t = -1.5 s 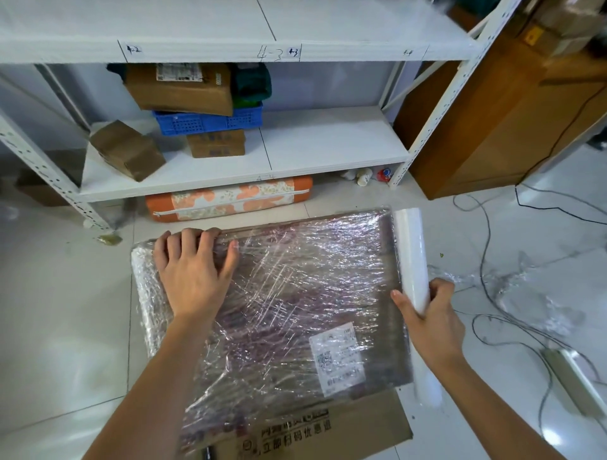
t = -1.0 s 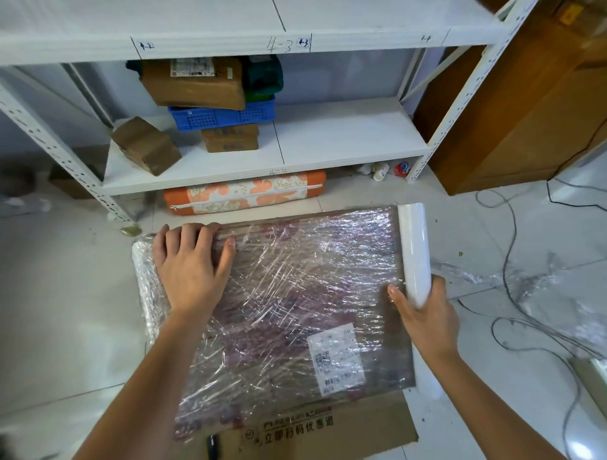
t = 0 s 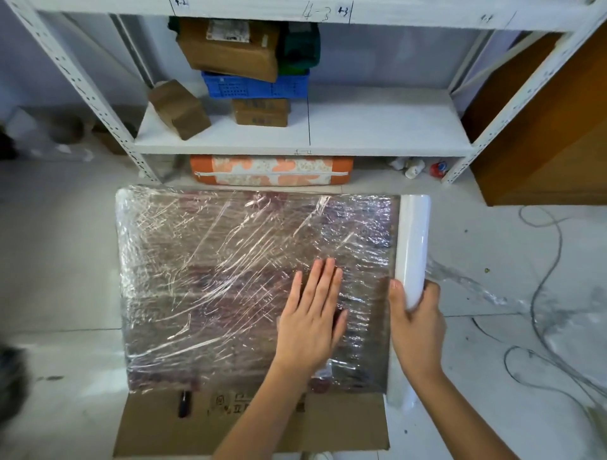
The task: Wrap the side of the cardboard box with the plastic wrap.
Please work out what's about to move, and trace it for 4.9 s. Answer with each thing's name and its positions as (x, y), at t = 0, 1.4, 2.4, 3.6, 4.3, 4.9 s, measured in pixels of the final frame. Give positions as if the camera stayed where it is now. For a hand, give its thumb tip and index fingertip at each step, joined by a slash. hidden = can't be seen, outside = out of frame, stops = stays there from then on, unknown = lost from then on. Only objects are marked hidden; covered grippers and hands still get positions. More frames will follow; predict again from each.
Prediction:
large film-wrapped cardboard box: (258, 291) (261, 274) (249, 279) (264, 298) (263, 298) (261, 291)
white roll of plastic wrap: (408, 299) (406, 283) (411, 291) (405, 303) stops
left hand: (345, 304)/(332, 262) (320, 384)/(355, 360) (367, 375)/(387, 342) (391, 258)/(380, 214) (269, 197)/(251, 207) (400, 217)/(383, 203)
right hand: (392, 281)/(408, 290) (394, 263)/(400, 270) (394, 293)/(398, 276) (406, 277)/(389, 288) (402, 282)/(389, 287) (409, 278)/(387, 294)

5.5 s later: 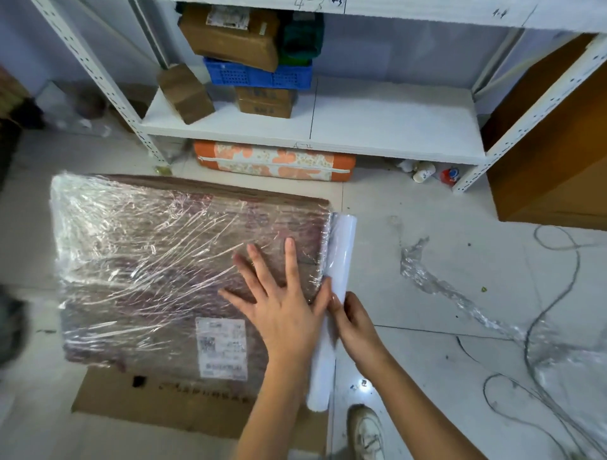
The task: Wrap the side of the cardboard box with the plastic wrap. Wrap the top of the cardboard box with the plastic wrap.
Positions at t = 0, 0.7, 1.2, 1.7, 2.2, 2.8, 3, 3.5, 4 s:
large film-wrapped cardboard box: (190, 285) (210, 301) (186, 332) (113, 359) (53, 380) (50, 402) (79, 385) (106, 363) (109, 376)
white roll of plastic wrap: (331, 311) (335, 321) (302, 329) (166, 370) (50, 424) outside outside outside outside
left hand: (326, 277)/(285, 238) (317, 282)/(267, 252) (253, 272)/(169, 246) (70, 303)/(1, 273) outside outside outside outside outside
right hand: (326, 293)/(320, 293) (331, 315)/(319, 302) (275, 306)/(295, 307) (99, 331)/(171, 319) outside/(41, 358) outside outside outside outside/(22, 456)

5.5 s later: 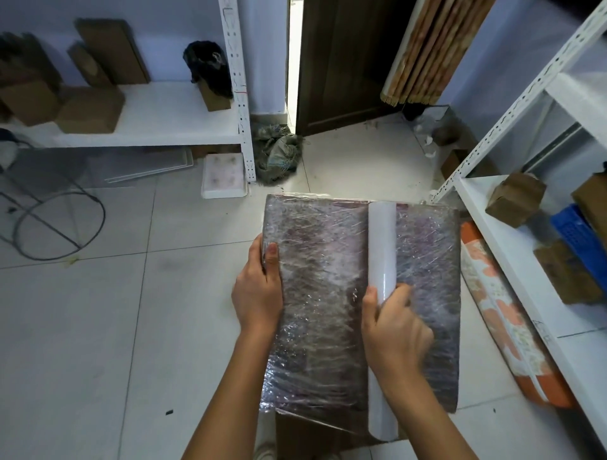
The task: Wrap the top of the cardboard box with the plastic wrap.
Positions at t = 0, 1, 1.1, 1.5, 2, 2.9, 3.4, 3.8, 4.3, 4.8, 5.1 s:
large film-wrapped cardboard box: (360, 305) (362, 313) (362, 310) (361, 296) (358, 291) (351, 295) (351, 289) (357, 290) (356, 298) (348, 296) (356, 289)
white roll of plastic wrap: (382, 318) (388, 326) (388, 322) (386, 307) (380, 298) (408, 306) (433, 310) (465, 301) (465, 306) (461, 306) (488, 300)
left hand: (274, 248)/(263, 232) (366, 252)/(359, 213) (365, 248)/(358, 211) (350, 292)/(339, 253) (354, 315)/(346, 281) (352, 322)/(343, 283) (351, 317)/(341, 280) (357, 316)/(345, 280) (349, 322)/(341, 287) (390, 375)/(384, 338) (391, 364)/(389, 328)
right hand: (371, 280)/(390, 296) (368, 298)/(389, 305) (367, 294)/(388, 299) (365, 284)/(388, 283) (361, 283)/(388, 273) (372, 304)/(390, 292) (419, 305)/(428, 301) (431, 312)/(475, 282) (454, 301)/(462, 297) (450, 314)/(460, 300) (457, 316)/(497, 301)

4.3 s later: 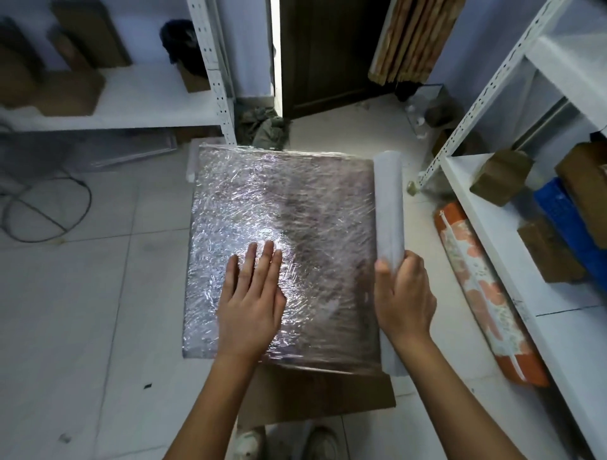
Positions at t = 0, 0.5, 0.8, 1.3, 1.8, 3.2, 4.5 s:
large film-wrapped cardboard box: (285, 258) (281, 257) (288, 250) (287, 261) (290, 264) (295, 272) (293, 287)
white roll of plastic wrap: (392, 264) (387, 264) (406, 254) (409, 272) (408, 273) (408, 284) (411, 292)
left hand: (276, 281)/(271, 247) (319, 335)/(314, 298) (319, 324)/(318, 287) (318, 338)/(315, 302) (368, 341)/(369, 300) (282, 176)/(245, 146) (253, 195)/(220, 173)
right hand: (375, 256)/(395, 257) (371, 270)/(392, 260) (376, 271)/(416, 255) (394, 258)/(399, 276) (411, 259)/(396, 277) (412, 262)/(390, 279) (403, 267)/(391, 279)

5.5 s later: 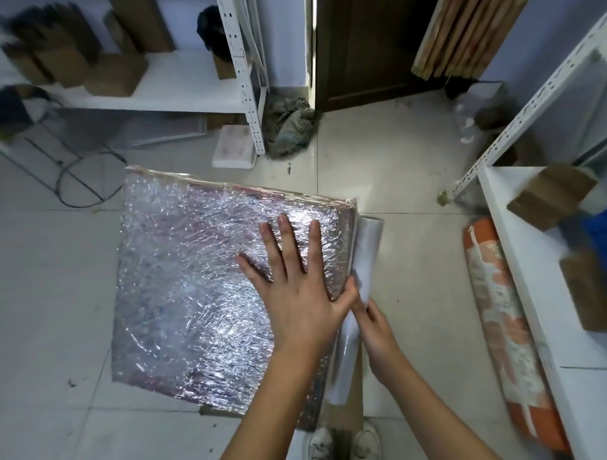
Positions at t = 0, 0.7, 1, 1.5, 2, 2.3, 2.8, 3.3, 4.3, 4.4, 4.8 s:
large film-wrapped cardboard box: (230, 296) (232, 280) (244, 270) (250, 274) (255, 286) (232, 298) (230, 310) (248, 310) stops
white roll of plastic wrap: (354, 311) (357, 307) (374, 289) (375, 244) (297, 264) (254, 283) (211, 331) (209, 351) (215, 346) (219, 340) (226, 330)
left hand: (349, 272)/(306, 217) (349, 262)/(276, 230) (371, 247)/(286, 208) (337, 203)/(240, 196) (227, 246)/(171, 258) (169, 272)/(146, 277) (146, 325)/(130, 322) (149, 352)/(144, 339) (146, 380)/(118, 374) (146, 381)/(118, 375) (145, 381)/(135, 386)
right hand: (346, 295)/(340, 282) (343, 281)/(343, 277) (361, 256)/(364, 269) (346, 208)/(382, 236) (256, 228)/(302, 250) (206, 252)/(255, 262) (174, 306)/(207, 314) (168, 330)/(204, 326) (172, 363)/(200, 336) (173, 365)/(207, 331) (193, 347)/(212, 324)

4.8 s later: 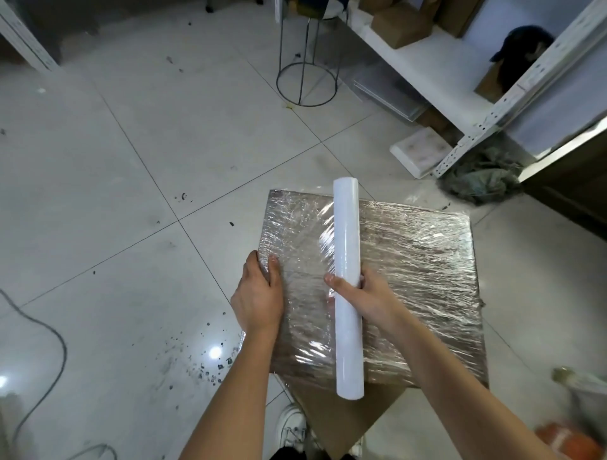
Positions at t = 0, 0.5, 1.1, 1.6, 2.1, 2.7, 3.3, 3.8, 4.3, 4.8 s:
white roll of plastic wrap: (348, 286) (372, 297) (388, 292) (400, 296) (424, 300) (431, 302) (456, 301) (465, 303) (481, 305) (499, 308)
left hand: (269, 257)/(255, 251) (269, 257)/(253, 252) (274, 263)/(254, 252) (331, 270)/(315, 245) (350, 270)/(328, 230) (397, 274)/(375, 253) (408, 278)/(386, 256) (435, 277)/(415, 246) (445, 273)/(422, 241) (463, 275)/(443, 244)
right hand: (324, 273)/(337, 270) (346, 276)/(357, 280) (370, 286)/(392, 284) (388, 278)/(398, 290) (420, 283)/(418, 301) (412, 286)/(433, 284) (428, 288)/(459, 290) (448, 291)/(466, 294) (471, 297)/(478, 308) (480, 296)/(506, 301)

